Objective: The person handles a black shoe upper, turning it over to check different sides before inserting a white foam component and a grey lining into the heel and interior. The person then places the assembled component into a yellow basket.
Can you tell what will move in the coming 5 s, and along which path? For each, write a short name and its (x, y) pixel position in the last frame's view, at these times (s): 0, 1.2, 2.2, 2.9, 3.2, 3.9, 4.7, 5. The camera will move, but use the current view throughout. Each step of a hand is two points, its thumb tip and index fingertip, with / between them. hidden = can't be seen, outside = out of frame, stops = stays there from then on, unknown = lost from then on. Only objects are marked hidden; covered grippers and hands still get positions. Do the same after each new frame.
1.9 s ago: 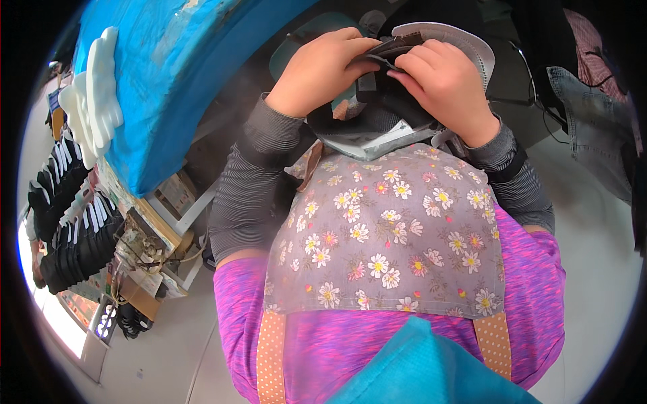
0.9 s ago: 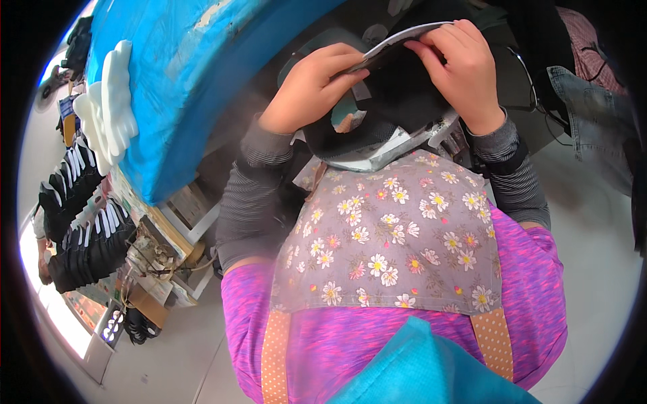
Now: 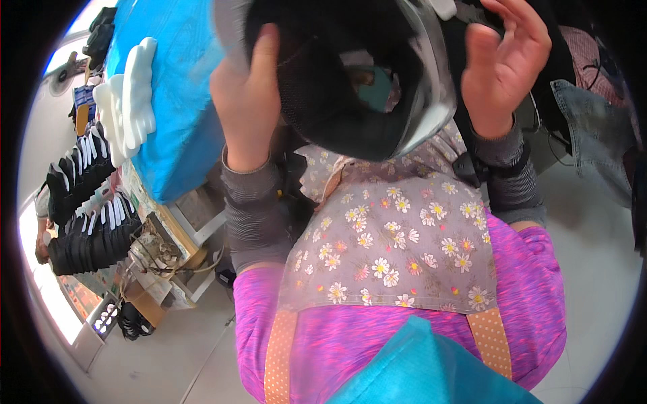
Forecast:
black shoe upper with grey lining: (339, 76) (313, 180) (290, 181) (309, 207) (309, 205) (306, 204) (309, 197) (306, 202)
left hand: (276, 32)/(270, 45) (295, 166)/(292, 162) (319, 174)/(318, 173) (289, 181)/(277, 183) (290, 191)/(284, 196) (278, 178)/(273, 184) (292, 179)/(284, 182) (281, 185)/(273, 182)
right hand: (465, 27)/outside (320, 142)/(305, 130) (312, 141)/(288, 132) (299, 173)/(295, 164) (303, 168)/(290, 164) (283, 169)/(276, 163) (290, 159)/(280, 155) (288, 161)/(282, 157)

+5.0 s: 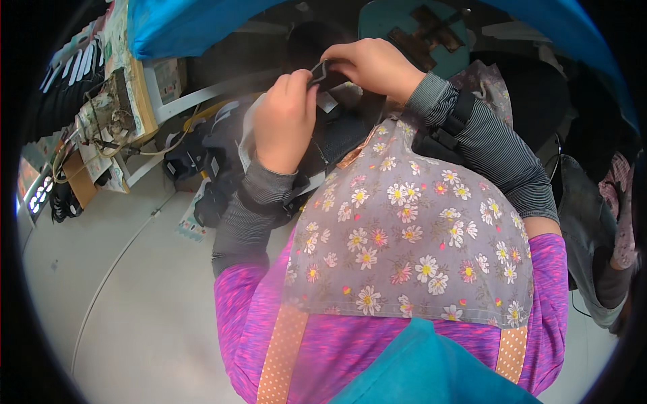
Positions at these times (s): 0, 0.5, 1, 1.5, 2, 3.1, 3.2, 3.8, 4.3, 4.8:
black shoe upper with grey lining: (332, 123) (331, 124) (324, 123) (325, 112) (315, 108) (302, 96) (298, 90) (218, 46) (184, 43) (192, 178)
left hand: (315, 88)/(309, 80) (316, 96)/(307, 88) (300, 87)/(286, 73) (305, 91)/(289, 83) (291, 79)/(269, 74) (242, 71)/(236, 66) (239, 64)/(237, 55) (271, 11)/outside (208, 9)/outside (209, 18)/outside
right hand: (333, 67)/(326, 58) (324, 70)/(326, 61) (325, 69)/(322, 60) (320, 67)/(314, 58) (336, 66)/(324, 57) (324, 68)/(337, 57) (324, 59)/(331, 43) outside outside (344, 52)/outside

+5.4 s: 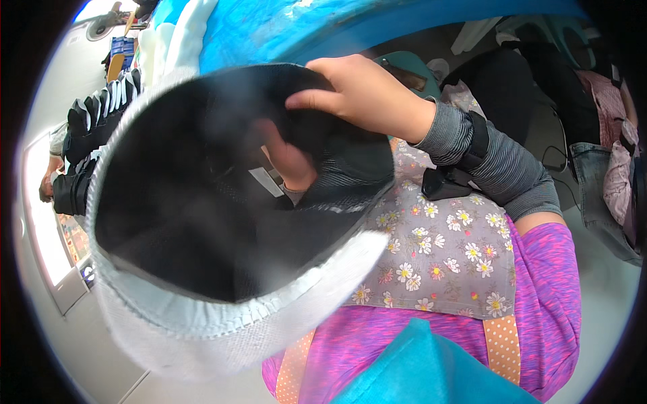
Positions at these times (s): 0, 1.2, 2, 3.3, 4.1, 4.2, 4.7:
black shoe upper with grey lining: (233, 197) (366, 115) (413, 94) (450, 129) (450, 146) (449, 150) (452, 142)
left hand: (243, 130)/(270, 92) (318, 113)/(302, 80) (349, 91)/(337, 73) (391, 95)/(370, 105) (374, 153)/(372, 153) (377, 168)/(375, 171) (388, 166)/(389, 153)
right hand: (293, 115)/(312, 87) (305, 53)/(301, 29) (333, 48)/(330, 29) (373, 54)/(391, 41) (419, 111)/(424, 97) (426, 125)/(430, 106) (430, 138)/(427, 108)

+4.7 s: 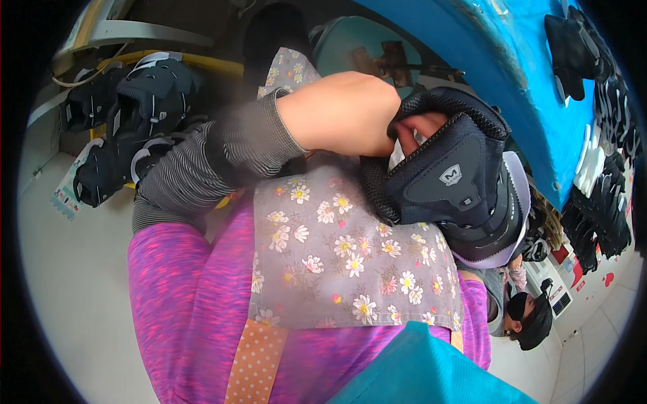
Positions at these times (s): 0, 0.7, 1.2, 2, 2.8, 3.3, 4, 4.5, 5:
black shoe upper with grey lining: (453, 177) (455, 170) (482, 199) (507, 181) (470, 173) (498, 144) (500, 152) (494, 158) (453, 95)
left hand: (381, 140)/(383, 127) (392, 137)/(377, 127) (429, 142)/(414, 128) (490, 175)/(478, 158) (426, 85)/(444, 74) (441, 137)/(441, 127) (450, 112)/(445, 94) (449, 105)/(458, 78) outside
right hand: (434, 154)/(439, 127) (426, 132)/(434, 95) (485, 105)/(491, 82) (477, 111)/(454, 92) (488, 84)/(500, 66) (496, 89)/(469, 71) (499, 105)/(481, 83) (500, 107)/(484, 88) (436, 71)/(458, 56)

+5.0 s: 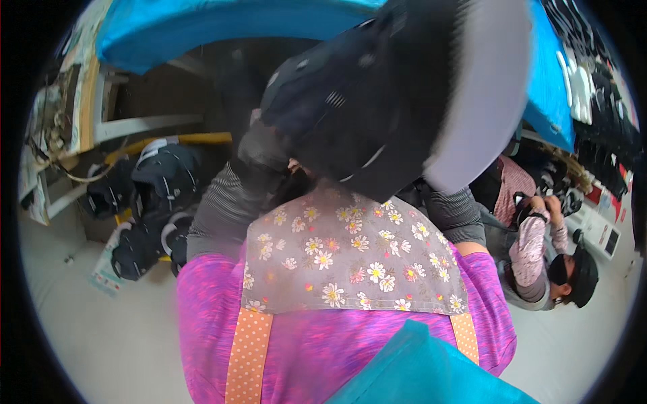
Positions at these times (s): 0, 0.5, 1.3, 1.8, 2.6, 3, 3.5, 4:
black shoe upper with grey lining: (389, 96) (196, 96) (223, 162) (229, 195) (413, 115) (421, 133) (435, 135) (459, 143)
left hand: (298, 45)/(316, 32) (280, 35)/(272, 30) (278, 30)/(284, 17) (200, 23)/outside (371, 84)/(370, 71) (397, 117)/(386, 95) (397, 138)/(391, 114) (412, 158)/(389, 141)
right hand: (366, 83)/(384, 60) (328, 104)/(335, 88) (332, 56)/(359, 46) (308, 89)/(341, 62) (386, 39)/(379, 18) (402, 65)/(382, 67) (412, 43)/(406, 59) (443, 57)/(436, 64)

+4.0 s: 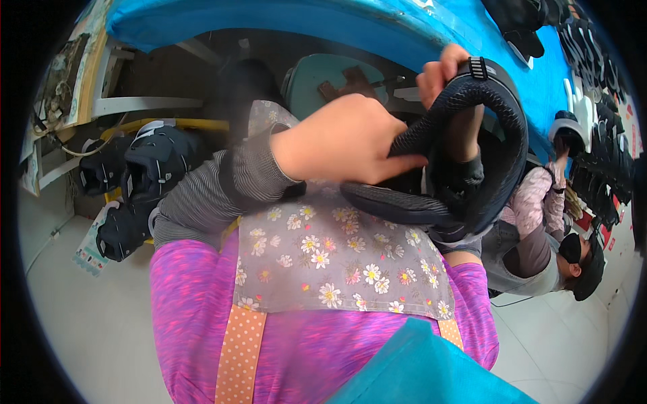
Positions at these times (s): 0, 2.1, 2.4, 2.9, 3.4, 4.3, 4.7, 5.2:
black shoe upper with grey lining: (460, 157) (465, 122) (472, 135) (478, 100) (444, 47) (376, 31) (251, 68) (116, 255)
left hand: (411, 167)/(389, 147) (405, 151)/(387, 138) (399, 116)/(362, 118) (381, 129)/(380, 56) (414, 72)/(376, 10) (307, 81)/(281, 27) (222, 182)/(191, 154) (137, 269)/(128, 280)
right hand: (453, 69)/(445, 75) (409, 94)/(389, 84) (405, 97)/(384, 90) (404, 76)/(381, 74) (357, 89)/(351, 60) (402, 45)/(395, 19) (280, 105)/(272, 75) (290, 105)/(276, 102)

